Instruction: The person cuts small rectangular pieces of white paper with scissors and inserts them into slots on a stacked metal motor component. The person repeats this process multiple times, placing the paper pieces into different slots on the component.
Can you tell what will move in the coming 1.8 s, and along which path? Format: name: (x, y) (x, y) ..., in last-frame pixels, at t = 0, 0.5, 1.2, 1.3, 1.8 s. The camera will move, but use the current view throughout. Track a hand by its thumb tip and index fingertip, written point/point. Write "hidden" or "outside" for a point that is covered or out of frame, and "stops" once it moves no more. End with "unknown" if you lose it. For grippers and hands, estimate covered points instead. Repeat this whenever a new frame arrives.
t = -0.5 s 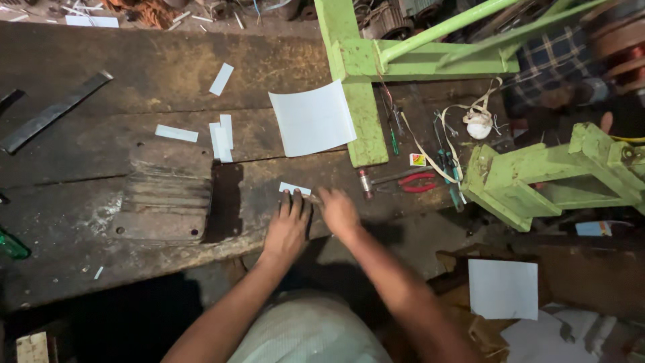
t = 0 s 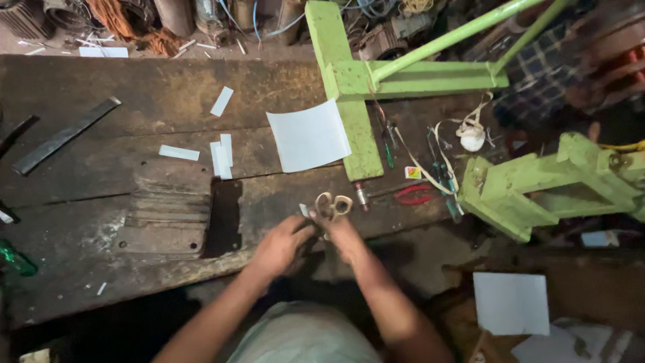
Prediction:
brass-handled scissors: (331, 209) (341, 215) (307, 218) (302, 223) (330, 194)
small white paper strip: (304, 211) (311, 227) (285, 205) (286, 206) hidden
left hand: (303, 243)/(311, 227) (308, 214)/(302, 209) (288, 251)/(295, 219) (287, 242)/(295, 220) (296, 218)/(306, 202)
right hand: (316, 213)/(315, 210) (319, 216)/(318, 213) (310, 223)/(314, 210) (314, 225)/(313, 211) (326, 208)/(338, 192)

